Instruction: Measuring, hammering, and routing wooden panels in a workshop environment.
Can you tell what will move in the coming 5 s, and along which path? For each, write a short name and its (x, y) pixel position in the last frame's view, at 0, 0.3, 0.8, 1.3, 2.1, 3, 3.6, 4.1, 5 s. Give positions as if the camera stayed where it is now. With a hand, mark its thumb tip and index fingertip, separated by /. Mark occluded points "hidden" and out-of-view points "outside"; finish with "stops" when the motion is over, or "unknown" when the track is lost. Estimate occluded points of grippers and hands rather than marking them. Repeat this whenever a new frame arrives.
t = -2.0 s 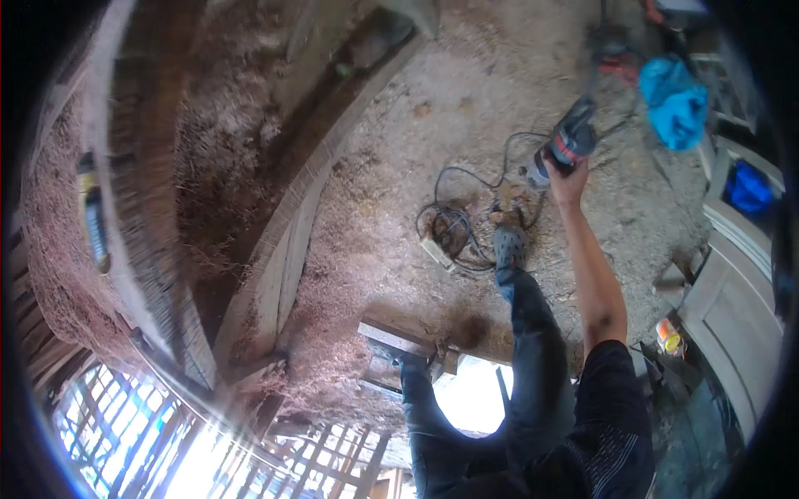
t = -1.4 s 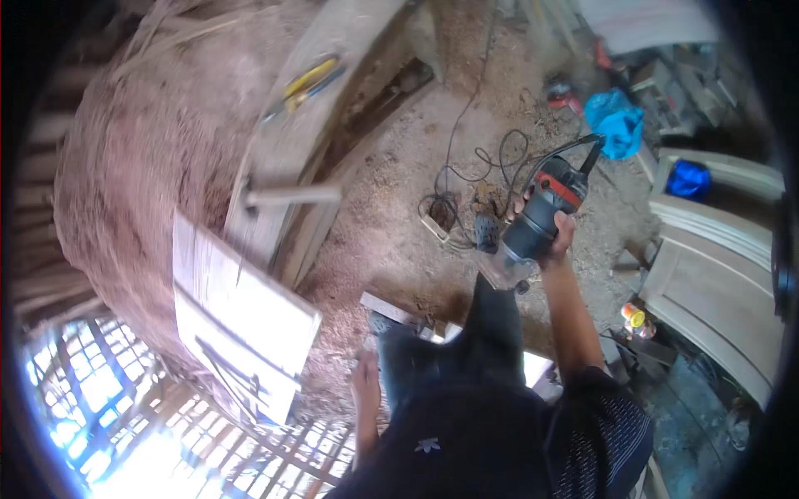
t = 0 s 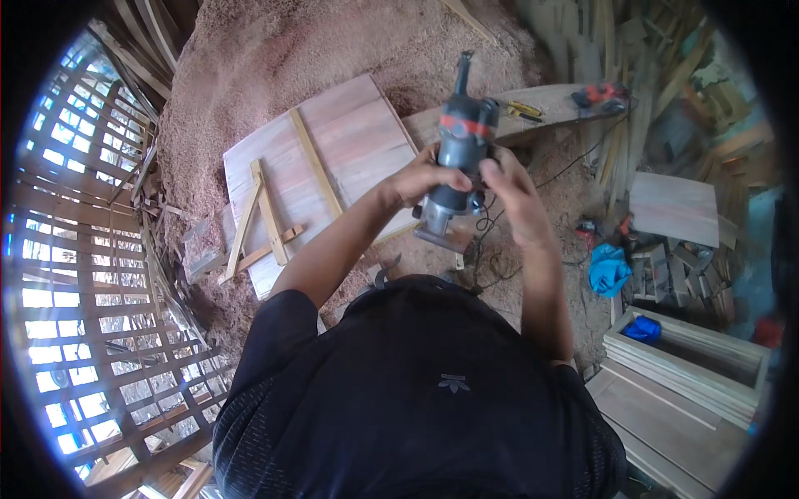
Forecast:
gray and red trim router: (458, 162) (459, 158) (523, 172) (518, 146) (421, 242) (384, 230) (371, 220) (370, 223) (382, 233)
long straight wooden strip: (320, 166) (320, 166) (320, 166) (320, 166) (320, 166) (348, 219) (318, 221) (337, 231) (319, 165)
left hand: (465, 183)/(476, 148) (448, 122)/(494, 155) (494, 141)/(464, 129) (509, 187)/(511, 120) (324, 220)/(312, 202) (336, 182)/(313, 167) (324, 226)/(309, 220) (362, 257)/(352, 254) (333, 178)/(332, 172)
right hand: (490, 160)/(476, 148) (513, 170)/(483, 165) (522, 173)/(510, 142) (470, 171)/(495, 141) (389, 247)/(409, 212) (370, 242)/(372, 212) (357, 231)/(368, 201) (362, 224)/(361, 200) (379, 239)/(374, 205)

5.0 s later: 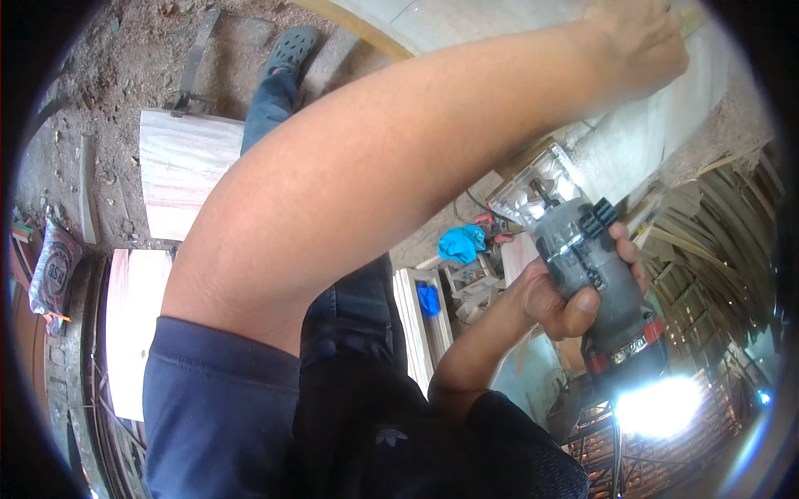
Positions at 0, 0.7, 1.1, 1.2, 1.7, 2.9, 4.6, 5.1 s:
long straight wooden strip: (684, 22) (585, 93) (500, 158) (523, 137) (500, 144) hidden hidden (544, 105)
left hand: (660, 46)/(660, 32) (661, 37)/(681, 9) (668, 45)/(679, 11) (667, 53)/(684, 22) (653, 56)/(682, 28) (668, 63)/(684, 34) (662, 69)/(680, 37) (641, 44)/(646, 12)
right hand: (586, 295)/(648, 262) (581, 304)/(641, 265) (568, 322)/(632, 278) (557, 303)/(633, 278) (554, 300)/(626, 273) (566, 310)/(629, 278) (569, 309)/(632, 275) (561, 316)/(630, 283)

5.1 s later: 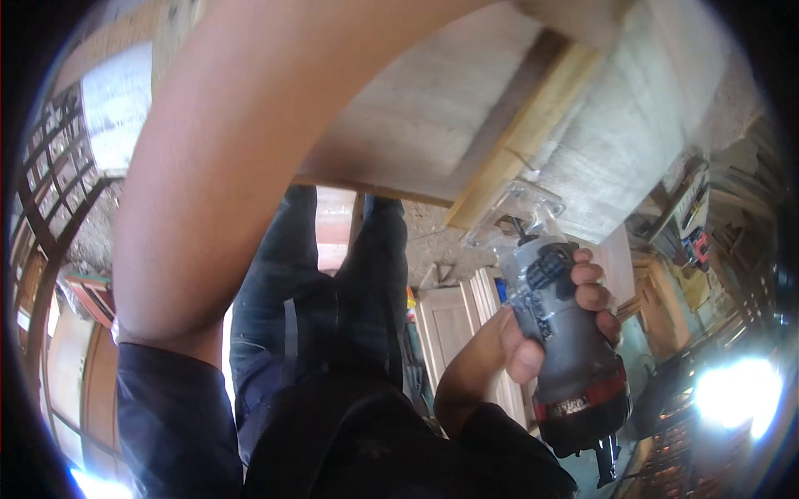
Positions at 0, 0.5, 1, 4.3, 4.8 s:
long straight wooden strip: (531, 125) (526, 11) outside hidden hidden
left hand: (599, 22)/outside (546, 61)/outside (533, 74)/outside unknown
right hand: (525, 358)/(612, 324) (521, 347)/(602, 327) (511, 323)/(595, 311) (529, 348)/(608, 315) (534, 345)/(611, 315)

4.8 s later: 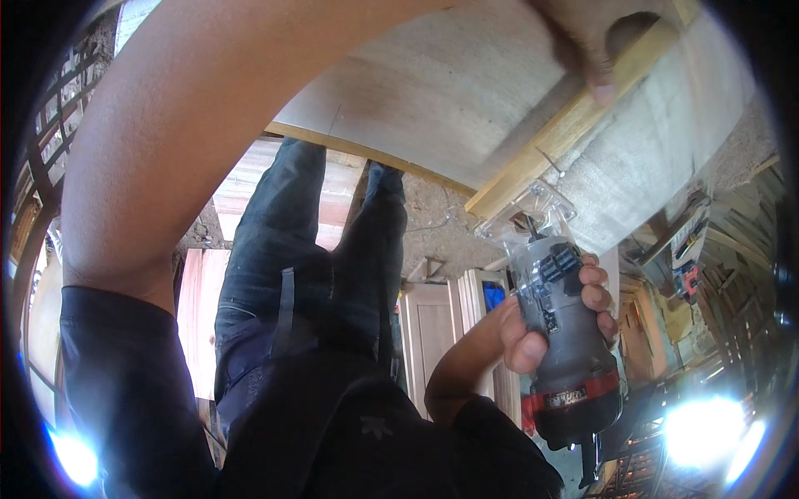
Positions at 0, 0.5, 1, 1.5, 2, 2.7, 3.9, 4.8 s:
gray and red trim router: (562, 331) (559, 334) (626, 370) (609, 397) (474, 295) (474, 200) hidden hidden
long straight wooden strip: hidden hidden (611, 63) (657, 23) (627, 27) hidden (647, 17) (647, 17)
right hand: (531, 340)/(607, 319) (521, 348)/(601, 318) (518, 325)/(599, 320) (526, 358)/(586, 335) (442, 295)/(453, 279) (452, 198)/(460, 191) (414, 264)/(417, 258) (495, 231)/(499, 219)

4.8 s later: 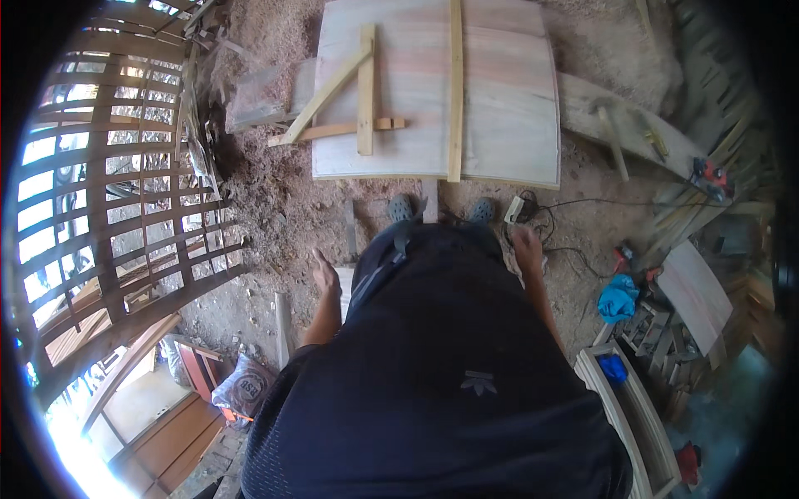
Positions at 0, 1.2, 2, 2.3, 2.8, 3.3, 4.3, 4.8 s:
left hand: (313, 249)/(329, 264) (360, 206)/(365, 210) (430, 179)/(434, 192) (430, 178)/(436, 190) (424, 169)/(438, 181) (417, 168)/(428, 178) (392, 188)/(387, 184) (455, 106)/(432, 98)
right hand: (513, 231)/(515, 227) (514, 274)/(517, 273) (527, 260)/(527, 257) (520, 276)/(521, 274) (522, 270)/(521, 270) (520, 271)/(520, 270) (523, 268)/(522, 267) (535, 281)/(534, 279)

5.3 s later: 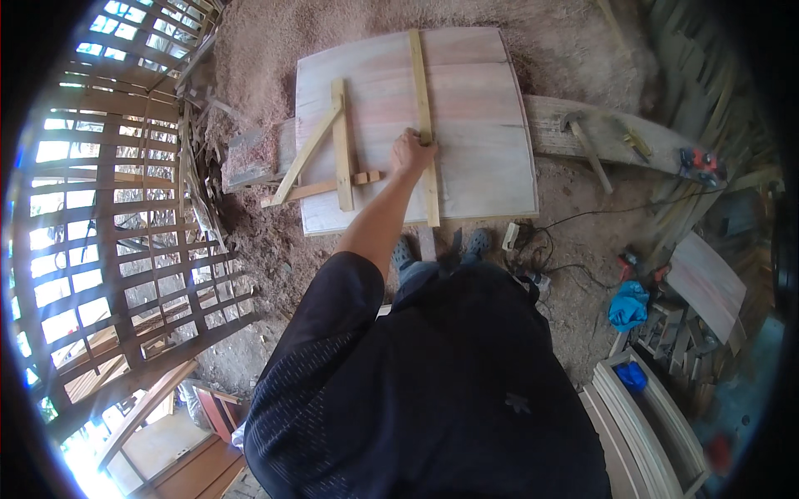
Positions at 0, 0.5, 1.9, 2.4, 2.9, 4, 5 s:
long straight wooden strip: (424, 125) (405, 127) (389, 130) stops
left hand: (434, 144)/(419, 138) (421, 146)/(405, 139) (313, 269)/(338, 280) (362, 311)/(369, 317) (363, 290)/(368, 292) (367, 290)/(372, 293) (363, 287)/(366, 288)

